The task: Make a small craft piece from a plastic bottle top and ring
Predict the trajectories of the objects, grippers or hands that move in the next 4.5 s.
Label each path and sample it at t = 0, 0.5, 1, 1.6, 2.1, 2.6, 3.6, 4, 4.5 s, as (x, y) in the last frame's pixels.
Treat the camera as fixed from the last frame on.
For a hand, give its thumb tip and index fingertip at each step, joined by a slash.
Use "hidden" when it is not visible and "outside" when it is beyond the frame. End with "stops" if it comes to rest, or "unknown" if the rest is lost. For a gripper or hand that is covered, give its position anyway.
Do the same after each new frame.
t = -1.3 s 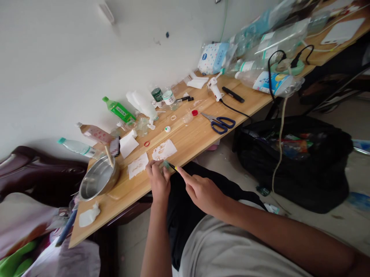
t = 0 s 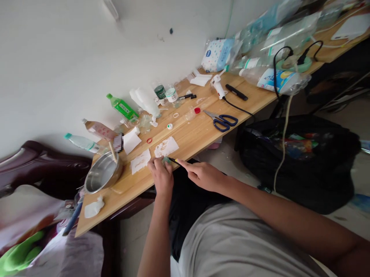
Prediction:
clear bottle top with teal cap: (165, 162) (165, 163) (165, 163) (165, 181) (166, 200) (171, 216) (182, 219) (184, 215) (187, 215)
yellow utility knife: (176, 162) (175, 163) (177, 164) (185, 152) (185, 144) (191, 145) stops
left hand: (166, 163)/(165, 158) (164, 162)/(165, 159) (164, 162)/(164, 158) (156, 181)/(158, 173) (160, 203)/(157, 188) (177, 220)/(159, 196) (191, 224)/(169, 211) (192, 219)/(173, 206) (194, 220)/(174, 209)
right hand: (190, 172)/(177, 160) (188, 174)/(176, 161) (192, 178)/(179, 166) (198, 165)/(188, 151) (192, 145)/(187, 138) (195, 219)/(186, 216) (195, 217)/(197, 213) (195, 210)/(197, 209) (196, 212)/(198, 211)

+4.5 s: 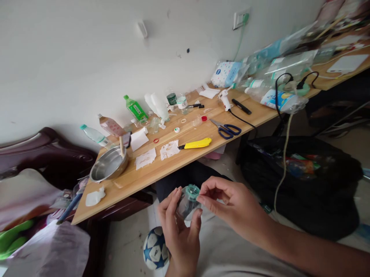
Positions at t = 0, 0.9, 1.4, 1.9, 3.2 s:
clear bottle top with teal cap: (189, 201) (205, 216) (200, 209) (205, 211) (198, 209)
left hand: (195, 209)/(179, 193) (211, 219)/(204, 204) (209, 214)/(194, 200) (214, 218)/(201, 194) (211, 216)/(195, 200)
right hand: (199, 197)/(200, 198) (217, 214)/(221, 219) (211, 205)/(205, 200) (212, 209)/(204, 196) (210, 206)/(203, 202)

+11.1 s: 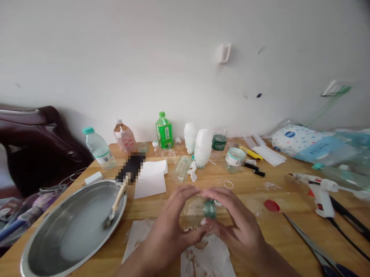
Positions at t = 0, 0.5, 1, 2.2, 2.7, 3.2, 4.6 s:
clear bottle top with teal cap: (201, 211) (196, 195) (192, 194) (183, 235) outside outside outside
clear ribbed bottle body: (182, 168) (182, 168) (182, 168) (182, 168) (182, 168) (182, 168) (196, 175)
left hand: (202, 225)/(203, 193) (193, 204)/(182, 185) (193, 207)/(182, 187) (204, 254)/(188, 206) unknown
right hand: (205, 219)/(204, 193) (207, 199)/(209, 187) (203, 208)/(206, 176) outside outside (264, 210)/(271, 200) (206, 187)/(204, 183)

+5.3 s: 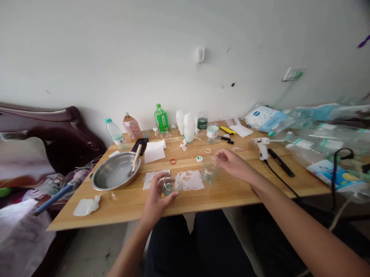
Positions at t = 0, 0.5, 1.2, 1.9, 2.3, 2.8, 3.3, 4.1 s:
clear bottle top with teal cap: (168, 185) (177, 184) (173, 190) (175, 194) (176, 195) (177, 196) (179, 196) (178, 201)
clear ribbed bottle body: (209, 172) (204, 181) (200, 188) (200, 195) (201, 196) (199, 200) (200, 201) (202, 205)
left hand: (177, 191)/(168, 175) (189, 194)/(181, 170) (187, 196)/(183, 176) (188, 199)/(184, 182) (189, 197)/(185, 182) (193, 206)/(184, 183) (192, 203)/(186, 183) (194, 211)/(190, 189)
right hand: (215, 159)/(216, 158) (208, 188)/(201, 168) (207, 197)/(194, 175) (202, 206)/(190, 182) (203, 205)/(192, 181) (200, 206)/(185, 179) (201, 209)/(186, 180) (200, 215)/(194, 187)

